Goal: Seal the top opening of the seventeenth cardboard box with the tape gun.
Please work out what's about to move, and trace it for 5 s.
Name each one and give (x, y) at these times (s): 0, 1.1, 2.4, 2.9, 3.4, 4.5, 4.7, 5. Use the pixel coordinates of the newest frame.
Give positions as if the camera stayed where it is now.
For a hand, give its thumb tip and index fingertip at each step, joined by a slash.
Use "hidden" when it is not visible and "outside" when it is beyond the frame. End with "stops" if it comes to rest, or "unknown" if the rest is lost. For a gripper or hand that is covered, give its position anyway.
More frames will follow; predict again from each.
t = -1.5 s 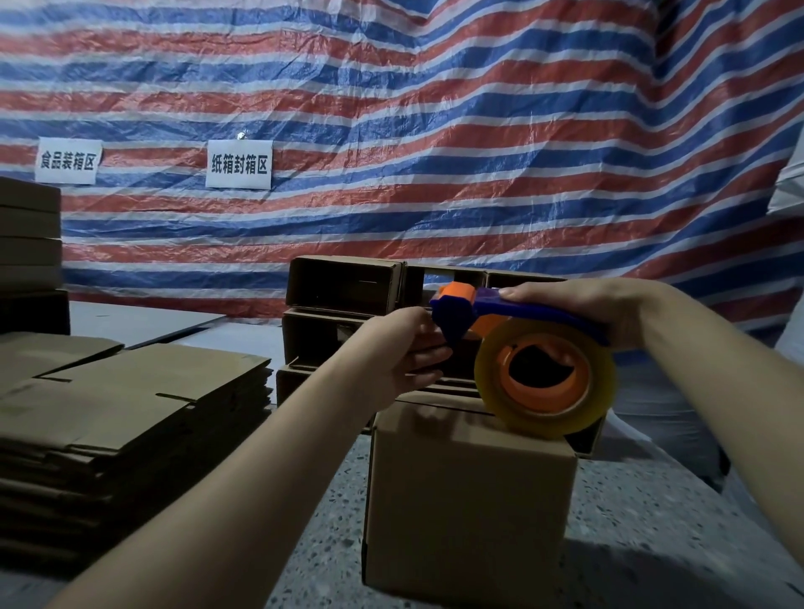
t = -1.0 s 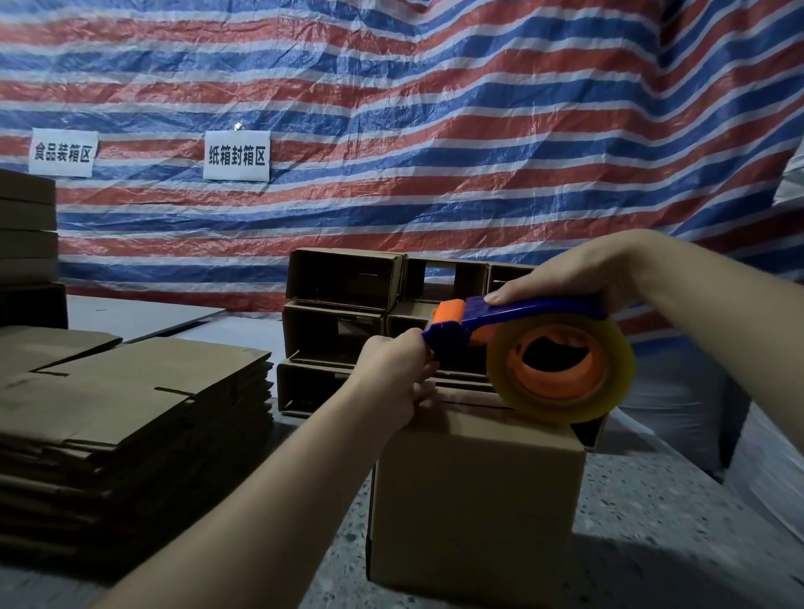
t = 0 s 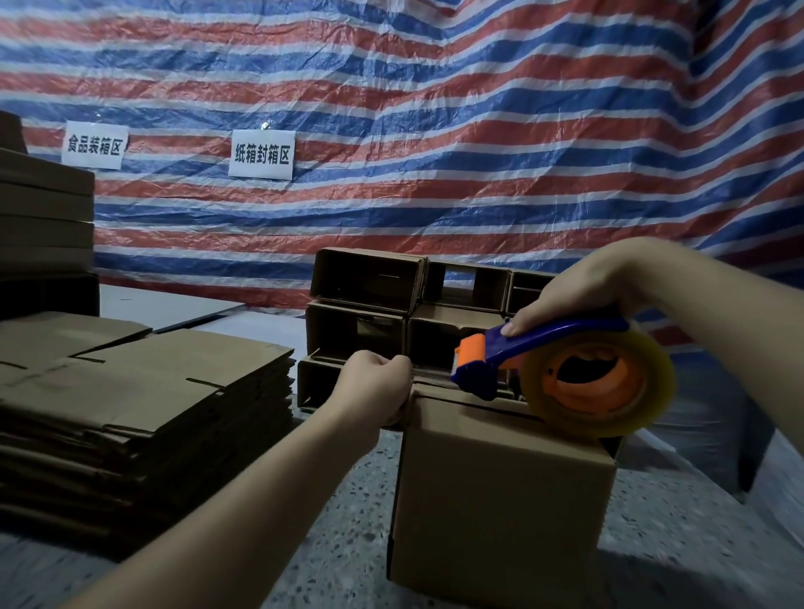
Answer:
blue and orange tape gun: (572, 364) (541, 367) (644, 390) (651, 395) (717, 416) (793, 454) (772, 531) (661, 523)
left hand: (400, 369)/(403, 376) (404, 406)/(408, 437) unknown
right hand: (506, 337)/(538, 357) (480, 343)/(511, 359) (568, 372)/(580, 373) (570, 374)/(603, 384) (633, 387)/(654, 401) (672, 448)/(708, 435) (662, 508)/(706, 493) (612, 519)/(649, 514)

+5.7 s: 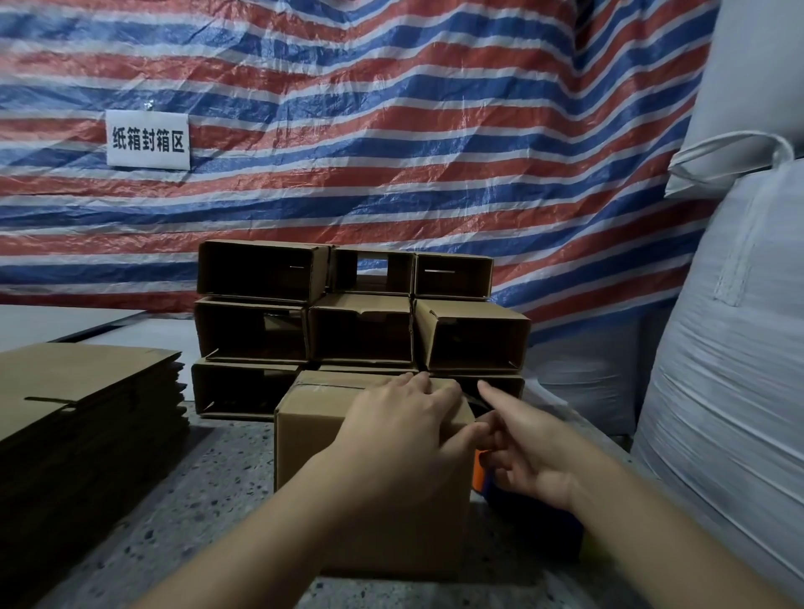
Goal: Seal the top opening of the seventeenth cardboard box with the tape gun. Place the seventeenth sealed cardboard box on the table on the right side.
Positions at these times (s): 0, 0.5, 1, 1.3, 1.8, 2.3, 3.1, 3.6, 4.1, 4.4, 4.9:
brown cardboard box: (373, 472) (372, 473) (373, 474) (372, 473) (379, 480) (376, 475) (391, 352) (383, 260) (380, 256) (372, 267) (364, 274)
left hand: (483, 421)/(461, 378) (484, 423)/(460, 383) (488, 426)/(461, 381) (483, 420)/(443, 350) (369, 317)/(375, 311) (292, 431)/(303, 394) (293, 371)/(299, 346) (298, 217)/(309, 227) (328, 238)/(328, 230) (323, 251)/(319, 241) (321, 262)/(318, 241)
right hand: (472, 386)/(459, 433) (471, 394)/(454, 422) (468, 428)/(439, 448) (459, 384)/(440, 416) (486, 411)/(458, 414) (447, 454)/(433, 421) (480, 333)/(467, 353) (454, 230)/(453, 243) (433, 222)/(440, 246) (422, 235)/(422, 258) (412, 241)/(424, 270)

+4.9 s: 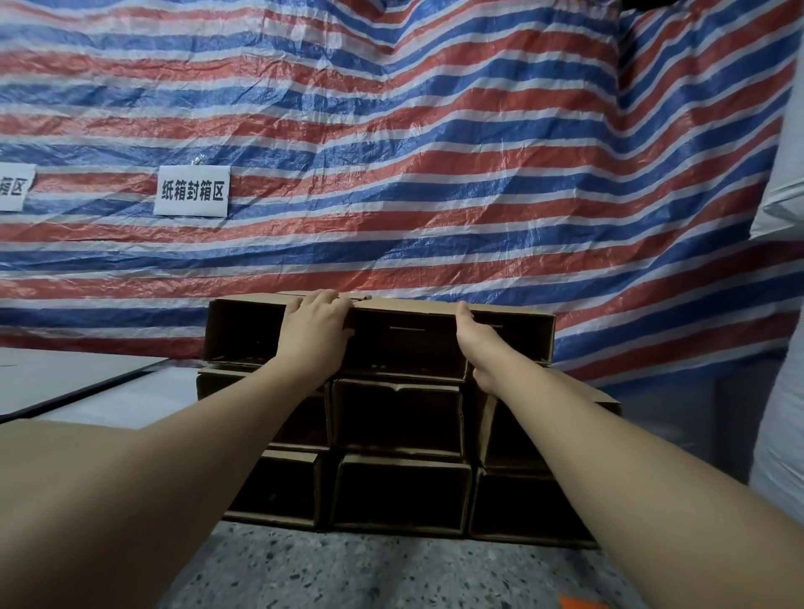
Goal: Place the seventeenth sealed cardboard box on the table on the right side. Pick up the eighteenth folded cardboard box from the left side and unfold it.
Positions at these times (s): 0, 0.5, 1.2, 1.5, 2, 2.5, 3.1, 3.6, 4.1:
brown cardboard box: (402, 338) (414, 341) (395, 354) stops
brown cardboard box: (50, 450) (50, 450) (50, 450) (50, 450) (33, 456) (50, 470) (325, 404) (419, 487) (416, 551)
left hand: (352, 325)/(349, 299) (378, 308)/(351, 335) (189, 451)/(141, 527) (39, 513)/(5, 474) outside outside outside/(26, 296) (269, 405)/(288, 393) (290, 473)/(306, 468)
right hand: (462, 300)/(474, 331) (492, 284)/(481, 311) (419, 333)/(397, 388) (378, 353)/(367, 403) (351, 397)/(343, 441) (264, 531)/(297, 418) (418, 336)/(414, 338) (580, 401)/(546, 416) (553, 473)/(525, 510)

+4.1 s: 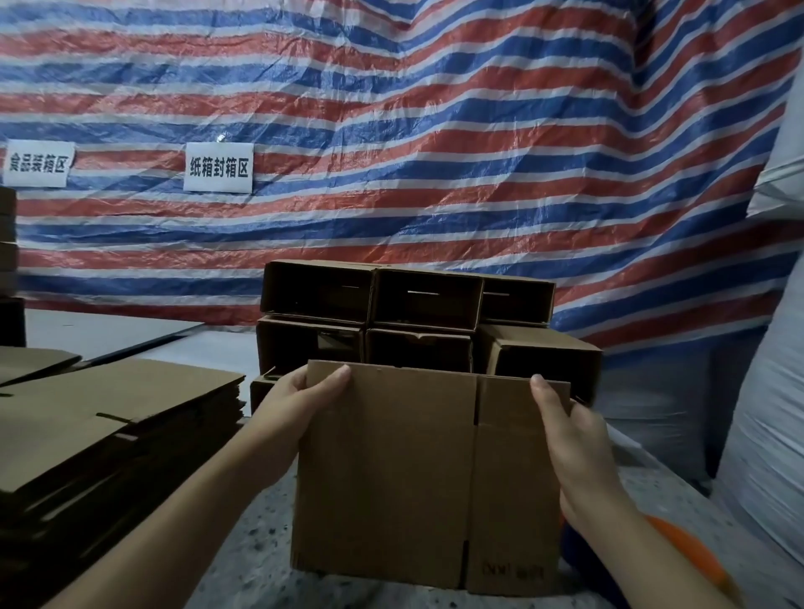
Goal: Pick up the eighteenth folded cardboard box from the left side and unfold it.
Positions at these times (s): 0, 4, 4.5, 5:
brown cardboard box: (430, 477) hidden (453, 505) (453, 506)

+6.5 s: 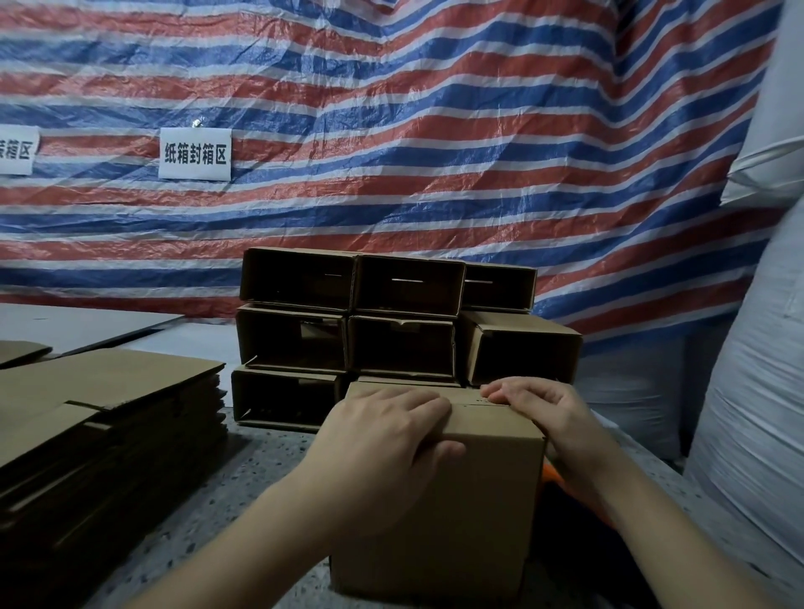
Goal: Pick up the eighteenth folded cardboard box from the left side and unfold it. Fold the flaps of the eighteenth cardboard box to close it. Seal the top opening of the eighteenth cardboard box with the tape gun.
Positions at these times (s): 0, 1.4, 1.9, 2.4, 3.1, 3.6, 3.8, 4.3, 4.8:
blue and orange tape gun: (590, 515) (555, 322) (486, 331) (482, 329) (518, 337) (494, 341) (488, 342) (483, 344) (480, 346)
left hand: (463, 437)/(452, 407) (465, 432)/(451, 401) (469, 430)/(451, 402) (392, 298)/(403, 324) (355, 333)/(371, 344) (326, 335)/(338, 353) (329, 349)/(336, 379) (325, 377)/(329, 410) (340, 396)/(349, 428)
right hand: (499, 380)/(480, 399) (556, 256)/(533, 305) (470, 274)/(467, 304) (465, 275)/(461, 308) (468, 290)/(487, 314) (439, 311)/(471, 334) (428, 315)/(463, 338) (418, 323)/(456, 339) (416, 324)/(453, 340)

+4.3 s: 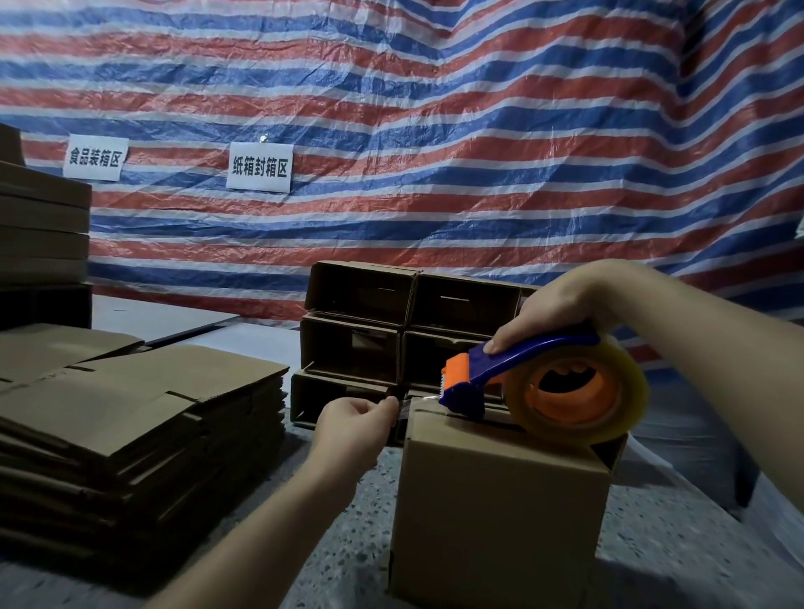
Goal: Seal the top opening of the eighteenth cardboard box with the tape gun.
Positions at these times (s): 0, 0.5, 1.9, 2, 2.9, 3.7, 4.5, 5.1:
blue and orange tape gun: (553, 377) (551, 378) (552, 376) (558, 378) (636, 406) (695, 425) (733, 451) (765, 439)
brown cardboard box: (498, 502) (498, 502) (498, 510) (503, 509) (511, 517) (510, 518) (506, 518) (501, 515)
left hand: (390, 392)/(392, 423) (403, 411)/(408, 443) (426, 401)/(415, 384) (431, 403)/(421, 387) (548, 467)/(498, 402) (565, 484)/(515, 399) (604, 501)/(570, 408) (629, 504)/(589, 417)
right hand: (485, 349)/(517, 367) (483, 350)/(514, 367) (482, 354)/(520, 368) (497, 355)/(528, 365) (563, 381)/(598, 392) (627, 400)/(645, 409) (657, 418)/(689, 448) (670, 393)/(673, 396)

